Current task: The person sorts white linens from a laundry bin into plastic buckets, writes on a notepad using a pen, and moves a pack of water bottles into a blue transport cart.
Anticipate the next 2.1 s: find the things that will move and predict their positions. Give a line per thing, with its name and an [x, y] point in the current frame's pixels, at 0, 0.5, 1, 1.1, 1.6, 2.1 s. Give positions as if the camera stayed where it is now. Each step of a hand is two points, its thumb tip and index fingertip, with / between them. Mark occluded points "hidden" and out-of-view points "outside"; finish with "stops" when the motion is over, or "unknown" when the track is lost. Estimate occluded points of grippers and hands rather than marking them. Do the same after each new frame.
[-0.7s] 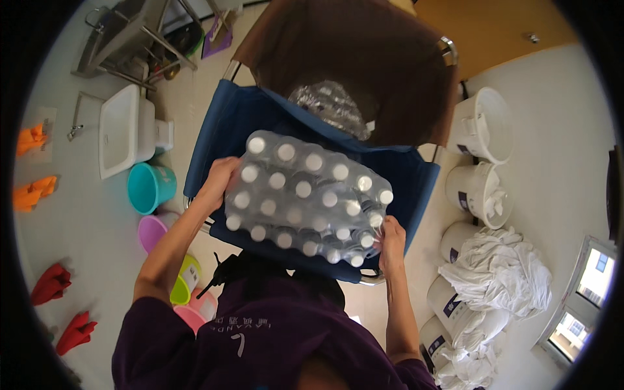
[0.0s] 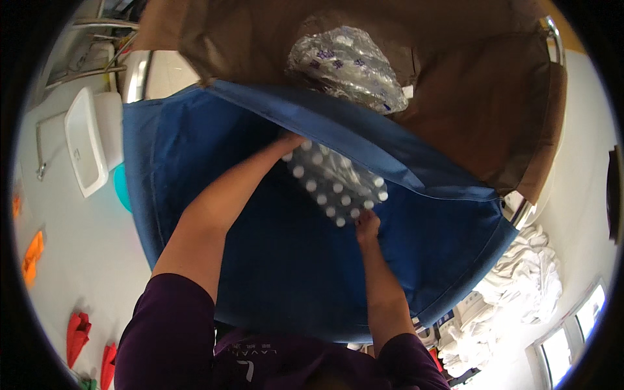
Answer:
shrink-wrapped pack of water bottles: [334, 178] [336, 177] [350, 211] stops
blue and brown fabric transport cart: [331, 136] [331, 136] [373, 163] [376, 153] outside hidden
left hand: [314, 126]/[314, 122] [283, 280]/[294, 248] [227, 286]/[228, 281] [225, 281]/[225, 275] [234, 116]/[233, 105] outside
right hand: [367, 209]/[363, 209] [356, 220]/[357, 211] [374, 312]/[379, 308] [377, 307]/[382, 303] [457, 205]/[462, 197] [520, 61]/[513, 50]

